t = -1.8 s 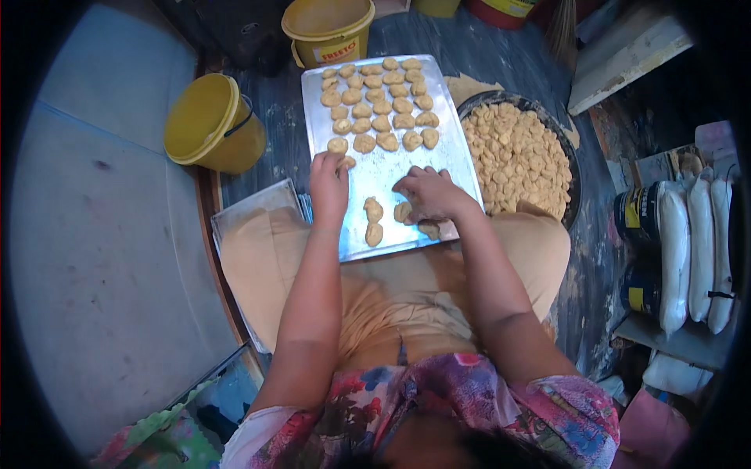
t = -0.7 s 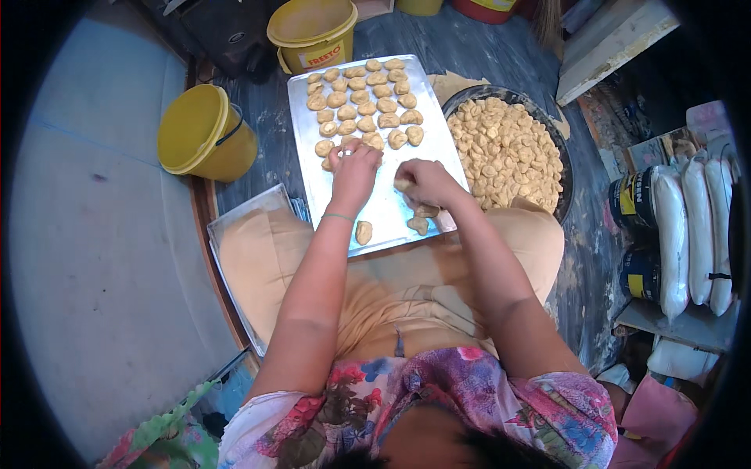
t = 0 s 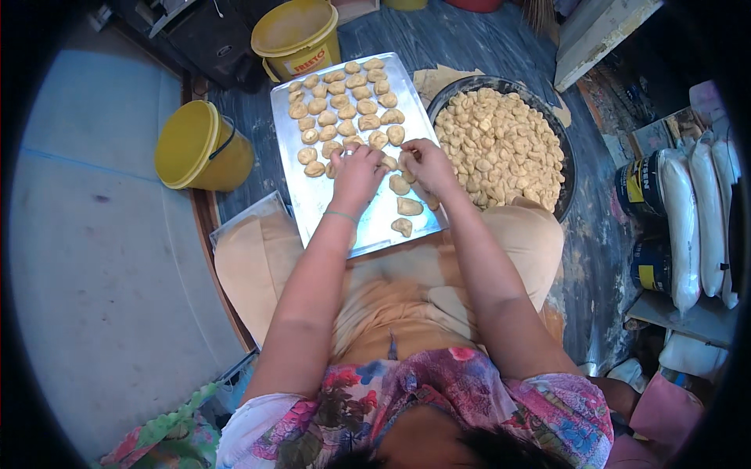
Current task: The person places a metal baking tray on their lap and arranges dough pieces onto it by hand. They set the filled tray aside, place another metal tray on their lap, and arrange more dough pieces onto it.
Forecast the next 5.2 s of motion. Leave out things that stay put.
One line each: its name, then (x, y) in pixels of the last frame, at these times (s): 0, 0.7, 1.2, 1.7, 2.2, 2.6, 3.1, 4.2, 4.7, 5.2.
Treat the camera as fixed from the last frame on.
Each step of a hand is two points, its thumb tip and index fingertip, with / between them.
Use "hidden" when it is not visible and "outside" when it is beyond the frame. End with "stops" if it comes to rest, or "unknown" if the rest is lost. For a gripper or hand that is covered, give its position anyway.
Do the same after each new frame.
dough piece: (350, 236) (350, 236) (350, 236) (350, 236) (353, 233) (318, 179) (323, 185) stops
dough piece: (399, 184) (399, 184) (399, 184) (399, 184) (398, 182) (342, 181) stops
dough piece: (406, 161) (417, 147) (412, 149) (397, 135) (411, 149) stops
dough piece: hidden hidden hidden hidden hidden (441, 193) hidden hidden (422, 169) (415, 170)
dough piece: hidden hidden hidden hidden hidden hidden (405, 208) (373, 176) (369, 178) (365, 179)
left hand: (386, 169)/(384, 154) (398, 188)/(392, 179) (344, 202)/(335, 192) (346, 209)/(343, 195) (351, 229)/(351, 214) (321, 185)/(315, 165) (331, 188)/(323, 171) (369, 186)/(369, 173) (386, 182)/(389, 175) (348, 188)/(347, 173)
right hand: (408, 156)/(408, 148) (417, 147)/(420, 135) (408, 156)/(409, 145) (395, 135)/(401, 125) (397, 188)/(398, 173) (354, 183)/(351, 172) (409, 215)/(404, 192) (399, 187)/(400, 175) (420, 176)/(426, 160) (414, 174)/(423, 164)

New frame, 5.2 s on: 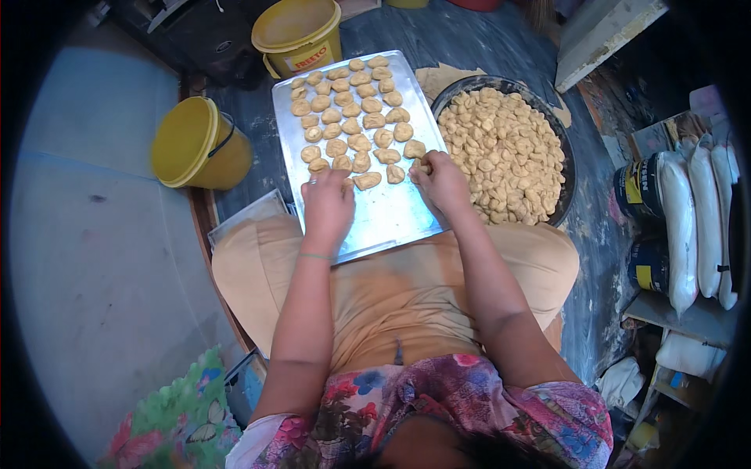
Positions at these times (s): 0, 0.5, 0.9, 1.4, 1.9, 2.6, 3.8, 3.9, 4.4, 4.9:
handful of dough pieces: hidden hidden hidden hidden (517, 142) (558, 153) (322, 226) stops
left hand: (349, 188)/(348, 173) (316, 195)/(318, 177) (314, 175)/(304, 158) (386, 189)/(375, 163) (410, 194)/(406, 169) (391, 241)/(391, 222) (285, 215)/(313, 201) (283, 216)/(310, 202) stops
right hand: (416, 174)/(425, 164) (416, 185)/(424, 162) (433, 168)/(446, 142) (468, 194)/(489, 176) (508, 142)/(521, 135) (550, 153)/(557, 147) (334, 162)/(326, 150) (333, 165)/(323, 157) (334, 191)/(331, 181) (315, 148)/(314, 141)

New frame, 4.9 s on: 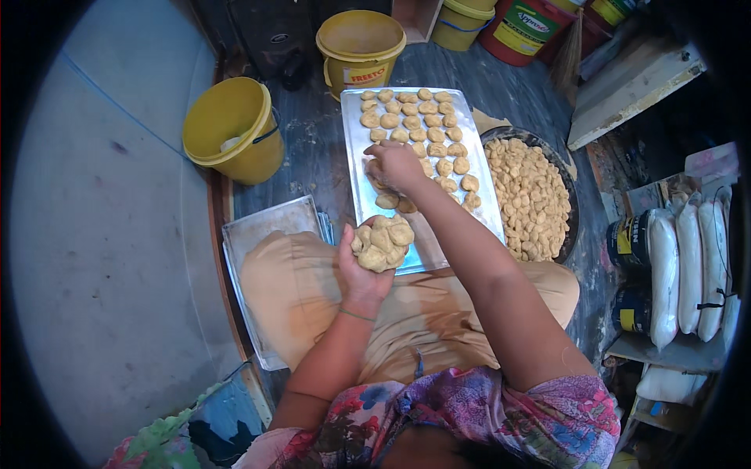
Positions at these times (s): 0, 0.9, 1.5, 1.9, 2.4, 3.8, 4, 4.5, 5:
handful of dough pieces: (383, 242) (380, 243) (383, 246) (380, 244) (378, 243) (381, 255) (367, 247) (371, 247) (390, 244)
dough piece: hidden hidden hidden hidden hidden (405, 241) (412, 218) (415, 221) (418, 224)
dough piece: hidden hidden hidden hidden hidden hidden hidden (406, 242) (429, 217)
left hand: (344, 226)/(375, 215) (342, 227)/(375, 215) (343, 230)/(376, 217) (339, 228)/(373, 214) (339, 223)/(374, 212) (347, 232)/(379, 222) (340, 229)/(367, 221) (341, 227)/(374, 216) (364, 225)/(390, 217)
right hand: (375, 162)/(373, 156) (381, 131)/(376, 124) (377, 138)/(377, 129) (384, 132)/(380, 117) (404, 233)/(395, 216) (394, 257)/(388, 231) (408, 211)/(410, 205) (404, 253)/(396, 236) (432, 222)/(434, 203)

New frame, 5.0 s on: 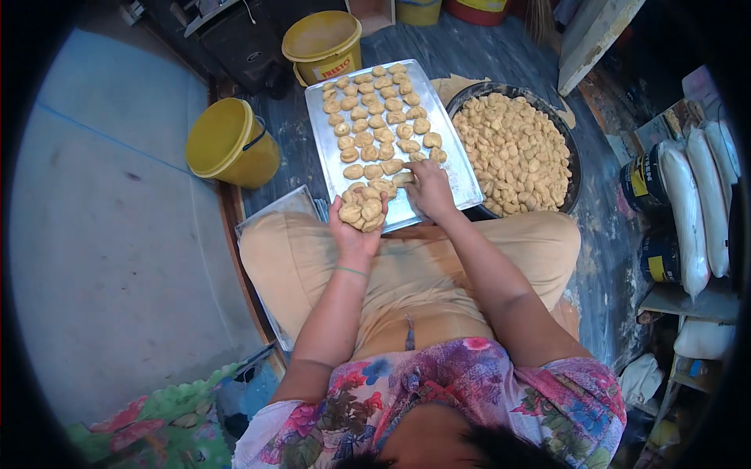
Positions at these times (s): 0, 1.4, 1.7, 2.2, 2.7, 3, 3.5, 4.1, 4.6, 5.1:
handful of dough pieces: (363, 209) (380, 214) (378, 210) (379, 212) (338, 221) (339, 218) (347, 218) (251, 224) (311, 178) (317, 190)
dough piece: hidden (419, 176) (440, 178) stops
left hand: (335, 195)/(358, 184) (355, 193)/(381, 185) (352, 193)/(375, 184) (359, 193)/(376, 183) (319, 206)/(333, 199) (322, 203)/(332, 199) (334, 200)/(344, 196) (228, 208)/(241, 200) (316, 166)/(307, 165) (345, 163)/(347, 165)
right hand: (408, 184)/(406, 166) (416, 178)/(416, 165) (442, 179)/(441, 172) (388, 212)/(385, 191) (398, 204)/(396, 195) (375, 208)/(373, 198) (373, 197)/(368, 185) (339, 223)/(332, 213) (358, 206)/(352, 196) (363, 208)/(352, 195)

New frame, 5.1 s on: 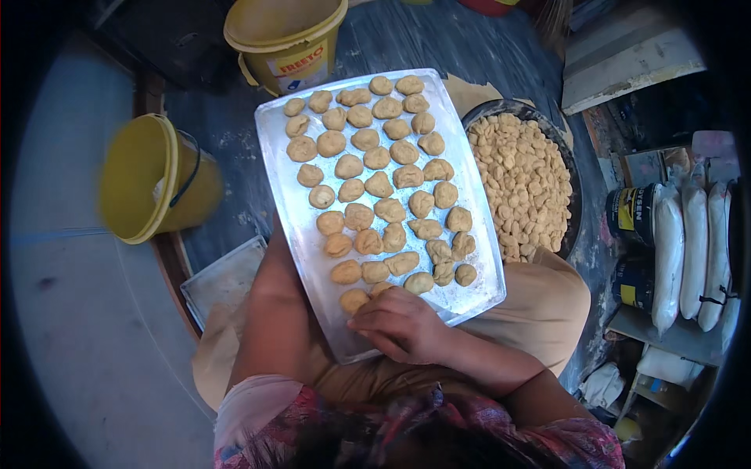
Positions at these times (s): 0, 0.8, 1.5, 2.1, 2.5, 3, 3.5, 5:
metal baking tray with rows of dough: (375, 205) (386, 217) stops
handful of dough pieces: (278, 253) (332, 353) (342, 337) (346, 329) (391, 338) (370, 329) (399, 342) (403, 334)
left hand: (304, 187)/(306, 187) (326, 337)/(326, 324) (316, 320)/(338, 308) (324, 310)/(338, 299) (382, 311)/(388, 303) (353, 305)/(370, 295) (401, 313)/(410, 306) (399, 315)/(407, 300)
right hand: (367, 336)/(353, 326) (376, 352)/(364, 332) (404, 294)/(396, 289) (370, 317)/(368, 302) (404, 318)/(403, 301) (414, 278)/(418, 269) (421, 346)/(403, 322) (463, 274)/(461, 256)

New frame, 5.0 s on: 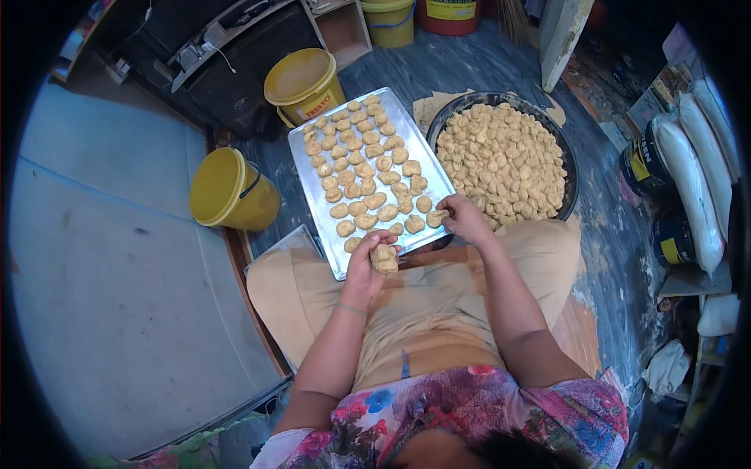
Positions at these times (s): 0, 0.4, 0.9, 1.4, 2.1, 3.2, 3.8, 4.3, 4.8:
handful of dough pieces: (385, 258) (380, 255) (372, 258) (374, 256) (374, 255) (372, 255) (400, 222) hidden hidden
empty stained metal tray: (293, 287) (293, 287) (293, 287) (293, 287) (293, 287) (293, 287) (293, 287) (305, 304) (322, 297)
left hand: (377, 238)/(385, 230) (371, 239)/(378, 228) (366, 238)/(370, 231) (367, 236)/(372, 229) (368, 234)/(372, 228) (366, 236)/(370, 230) (346, 234)/(375, 213) (261, 326)/(260, 323) (318, 352)/(324, 353)
right hand: (443, 220)/(437, 206) (432, 202)/(435, 191) (440, 214)/(441, 198) (441, 208)/(437, 193) (420, 178)/(416, 166) (387, 117)/(391, 102) (390, 222)/(390, 211) (276, 293)/(247, 271) (276, 342)/(266, 331)

